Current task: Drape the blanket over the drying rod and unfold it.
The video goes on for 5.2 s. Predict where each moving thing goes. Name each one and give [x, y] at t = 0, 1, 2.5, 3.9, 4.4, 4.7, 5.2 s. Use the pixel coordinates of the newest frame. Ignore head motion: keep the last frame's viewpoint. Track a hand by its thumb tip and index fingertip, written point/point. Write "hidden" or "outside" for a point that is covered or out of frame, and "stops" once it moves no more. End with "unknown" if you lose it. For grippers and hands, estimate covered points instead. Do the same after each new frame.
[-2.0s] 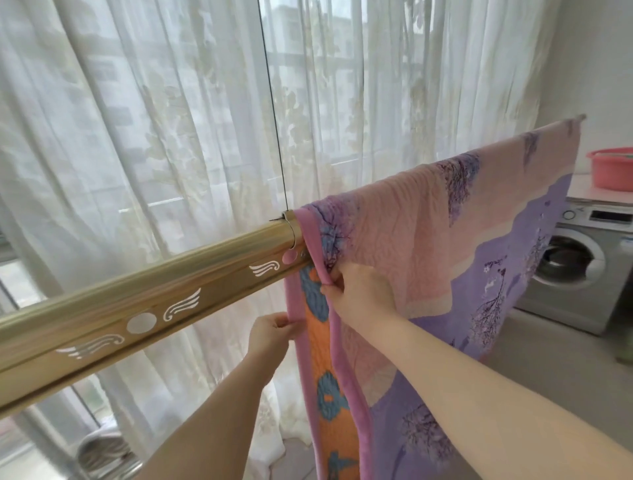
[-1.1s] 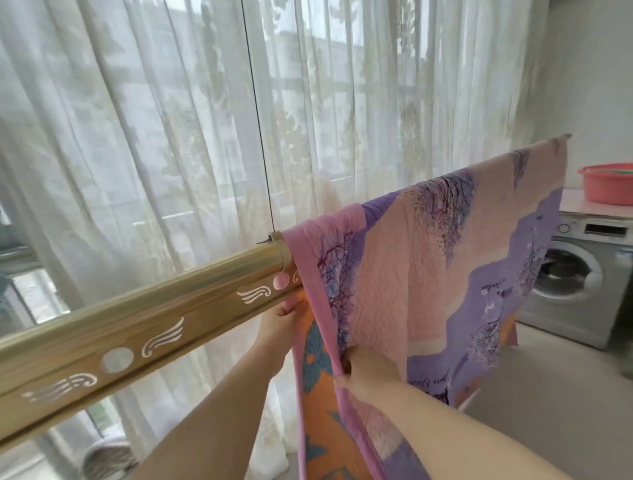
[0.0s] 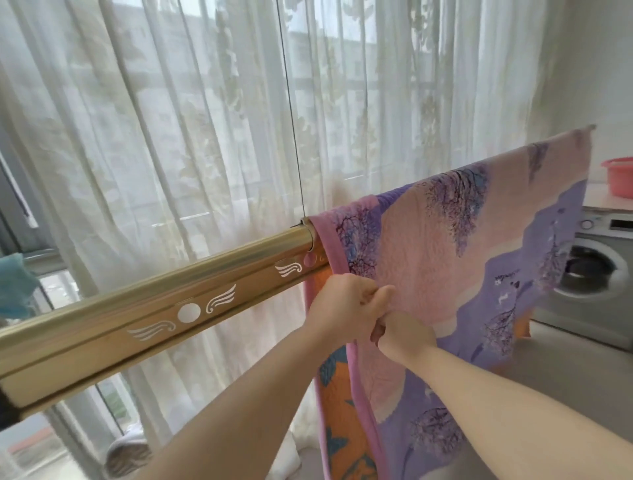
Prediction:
pink and purple tree-print blanket: [455, 282] [545, 219] [512, 199] [521, 218] [537, 209] [564, 191] [576, 176]
left hand: [389, 285]/[366, 313] [555, 186]/[544, 182] [527, 150]/[513, 147] [510, 194]/[512, 192] [539, 165]/[532, 170] [567, 143]/[558, 143] [582, 136]/[569, 134]
right hand: [379, 330]/[374, 335] [622, 232]/[607, 233] [535, 152]/[521, 141] [531, 185]/[524, 186] [543, 171]/[534, 173] [571, 154]/[563, 155] [613, 140]/[602, 141]

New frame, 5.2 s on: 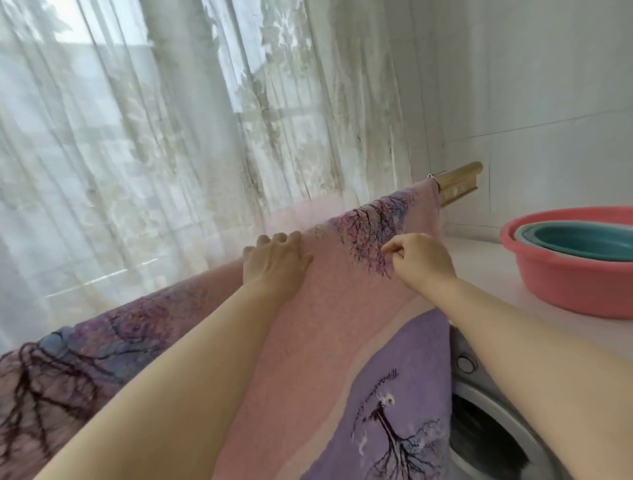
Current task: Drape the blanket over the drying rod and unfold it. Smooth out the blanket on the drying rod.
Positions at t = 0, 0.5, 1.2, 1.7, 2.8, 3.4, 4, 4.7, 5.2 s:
pink and purple tree-print blanket: [297, 361] [285, 345] [324, 326] [327, 345] [328, 320] [336, 304] [353, 322] [271, 393] outside
left hand: [309, 251]/[297, 240] [295, 222]/[276, 225] [342, 220]/[331, 218] [337, 245]/[332, 248] [319, 210]/[302, 236] [350, 201]/[345, 210] [363, 193]/[346, 211] [190, 284]/[168, 280] unknown
right hand: [400, 250]/[380, 248] [385, 231]/[370, 211] [373, 208]/[365, 203] [372, 239]/[365, 238] [413, 188]/[413, 165] [424, 202]/[408, 185] [423, 203]/[422, 172] [265, 275]/[243, 244] outside

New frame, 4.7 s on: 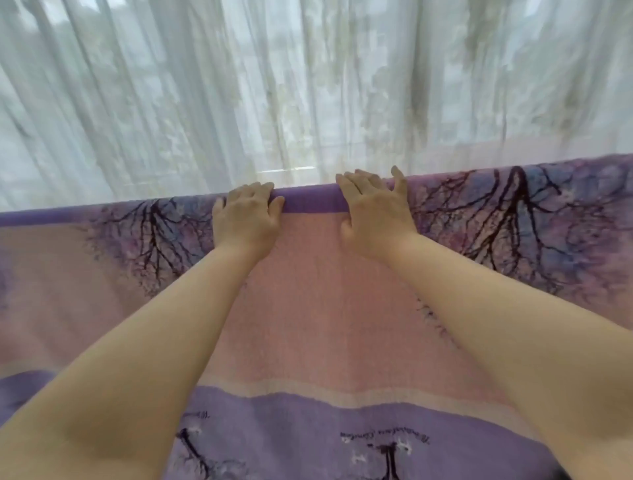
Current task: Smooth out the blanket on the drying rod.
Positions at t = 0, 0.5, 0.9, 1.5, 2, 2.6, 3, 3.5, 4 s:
pink and purple tree-print blanket: [302, 322] [107, 343] [107, 343] outside outside outside outside [50, 309] [44, 325]
left hand: [277, 196]/[270, 186] outside outside outside outside outside outside outside outside
right hand: [347, 215]/[341, 173] [110, 261]/[101, 222] outside outside outside outside outside outside outside

